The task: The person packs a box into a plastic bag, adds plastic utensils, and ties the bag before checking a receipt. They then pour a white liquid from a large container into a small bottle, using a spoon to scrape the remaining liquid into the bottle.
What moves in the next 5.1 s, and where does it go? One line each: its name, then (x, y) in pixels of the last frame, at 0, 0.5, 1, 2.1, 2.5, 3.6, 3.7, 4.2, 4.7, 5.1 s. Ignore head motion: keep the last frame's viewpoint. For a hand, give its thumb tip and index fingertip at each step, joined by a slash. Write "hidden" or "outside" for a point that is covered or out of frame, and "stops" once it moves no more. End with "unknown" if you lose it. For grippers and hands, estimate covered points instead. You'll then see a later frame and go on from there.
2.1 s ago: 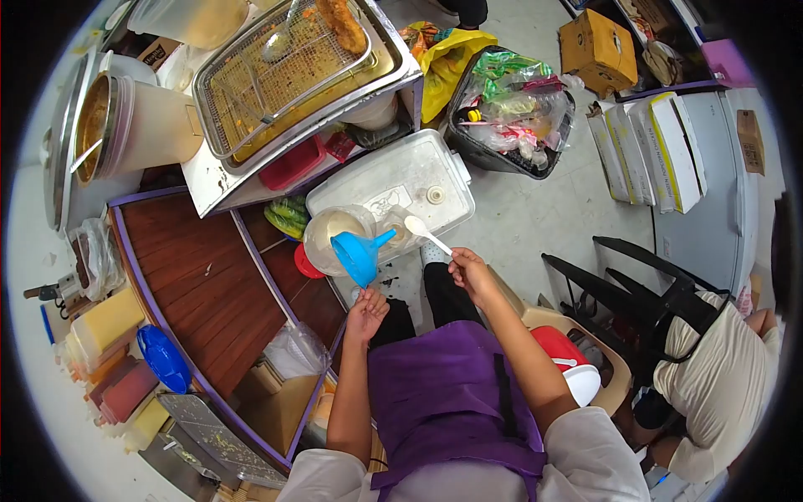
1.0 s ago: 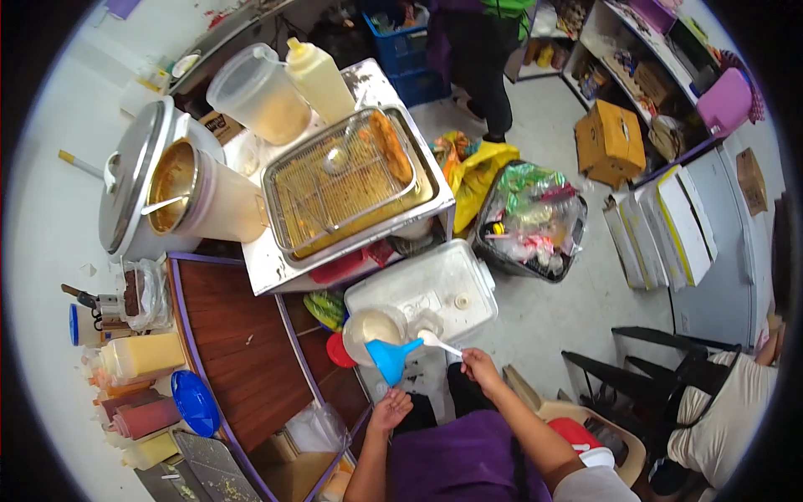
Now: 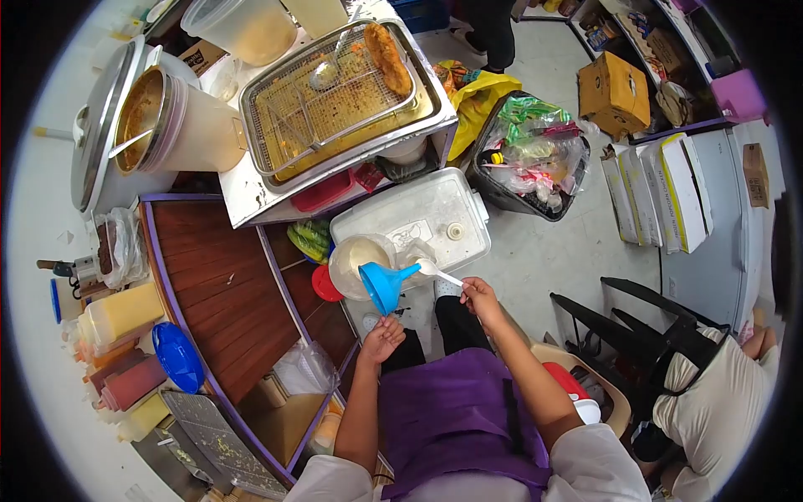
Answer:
blue plastic funnel: (384, 285) (382, 293) (356, 286) outside hidden hidden hidden hidden hidden hidden
white plastic spoon: (440, 274) (439, 275) (426, 266) (419, 268) (418, 263) (420, 275) (422, 276) (429, 273) (430, 273) (431, 242)
left hand: (387, 316)/(386, 327) (387, 324)/(386, 333) (365, 334)/(366, 342) outside (362, 296)/(365, 283) (388, 278)/(365, 266) (389, 279)/(356, 269) (323, 303)/(317, 285) (331, 298)/(334, 281) (337, 297)/(340, 282)
right hand: (464, 284)/(459, 284) (463, 284)/(459, 282) (439, 282)/(440, 277) (427, 272)/(429, 268) (429, 270)/(430, 265) (436, 278)/(432, 273) (439, 279)/(435, 275) (448, 277)/(443, 274) (450, 274)/(447, 270) (458, 234)/(454, 240)

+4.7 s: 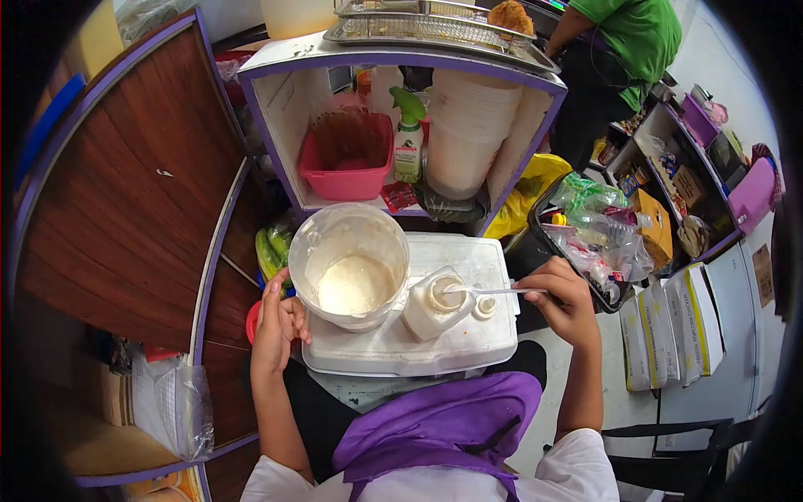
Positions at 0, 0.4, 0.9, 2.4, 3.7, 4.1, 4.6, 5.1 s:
white plastic spoon: (487, 291) (496, 245) outside hidden hidden hidden hidden hidden
large translucent tub with orange label: (349, 266) (349, 266) (349, 266) (364, 263) (401, 228) (399, 227) (407, 212) (410, 206)
left hand: (272, 283)/(291, 271) (281, 299)/(297, 289) (285, 329)/(294, 312) (288, 270)/(333, 256) unknown
right hand: (525, 296)/(522, 285) (547, 233)/(538, 244) outside (347, 203)/(332, 223) (420, 143)/(390, 172) (424, 141)/(390, 165) (436, 123)/(400, 144) (439, 115)/(402, 132)

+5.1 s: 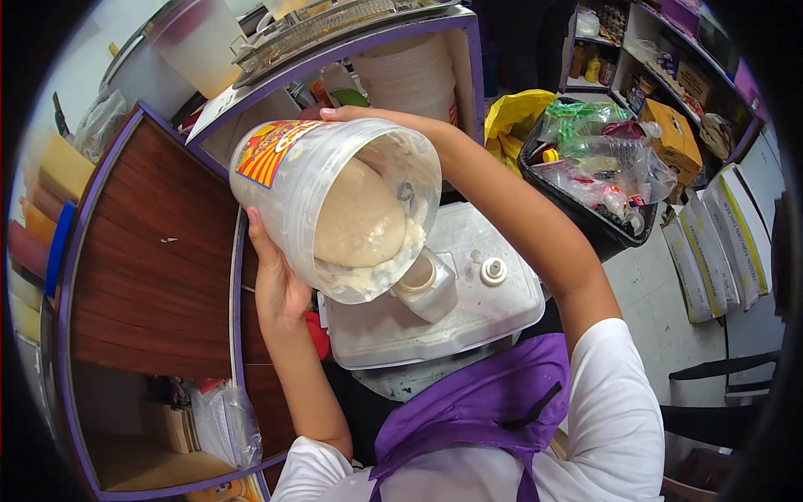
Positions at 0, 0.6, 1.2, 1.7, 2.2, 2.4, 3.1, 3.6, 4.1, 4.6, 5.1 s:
left hand: (245, 212)/(287, 191) (248, 212)/(290, 191) (250, 211)/(289, 189) (251, 209)/(290, 189) (251, 207)/(290, 187) (251, 206)/(291, 187) (251, 207)/(290, 187) (247, 206)/(290, 184) (245, 202)/(288, 181) (239, 197)/(281, 176) (238, 192)/(280, 172)
right hand: (320, 114)/(307, 141) (323, 112)/(312, 146) (323, 113)/(313, 144) (326, 114)/(312, 145) (326, 114)/(312, 143) (326, 113)/(311, 139) (326, 110)/(311, 143) (330, 108)/(314, 141) (325, 106)/(315, 144) (323, 99)/(311, 135) (321, 93)/(309, 129)

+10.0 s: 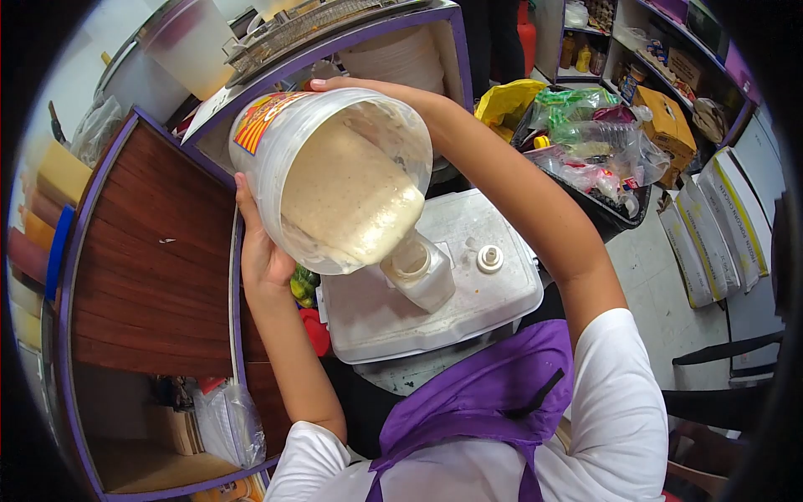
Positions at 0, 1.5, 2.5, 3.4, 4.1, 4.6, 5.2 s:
large translucent tub with orange label: (331, 176) (335, 186) (339, 208) (335, 210) (322, 205) (319, 253) (315, 274)
right hand: (313, 81)/(304, 112) (315, 95)/(308, 132) (308, 137)/(305, 170) (303, 147)/(304, 180) (292, 140)/(289, 171) (306, 217)/(316, 233) (300, 202)/(317, 209)

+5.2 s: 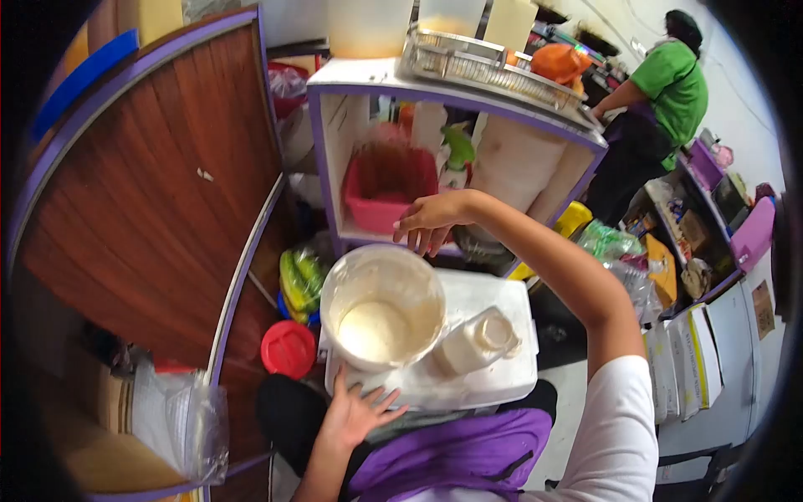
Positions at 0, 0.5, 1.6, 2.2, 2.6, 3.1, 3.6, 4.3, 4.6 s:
white plastic spoon: hidden hidden (307, 234) (294, 233) (374, 144) (473, 138) (600, 312) (541, 311) (524, 325)
large translucent tub with orange label: (381, 309) (381, 309) (385, 309) (382, 318) (411, 285) (465, 276) (449, 267) (458, 269) (459, 268)
left hand: (340, 366)/(365, 377) (333, 373)/(401, 384) (337, 358)/(383, 332) (301, 345)/(343, 300) (291, 295)/(346, 252) (354, 272)/(392, 234) (368, 269)/(388, 234) (393, 274)/(396, 235) (392, 270)/(398, 233)
right hand: (397, 229)/(400, 242) (453, 9)/(472, 17) (345, 220)/(349, 231) (356, 211)/(361, 230) (453, 151)/(446, 175) (527, 154)/(508, 175) (630, 342)/(620, 330) (558, 362)/(564, 334) (546, 378)/(552, 350)

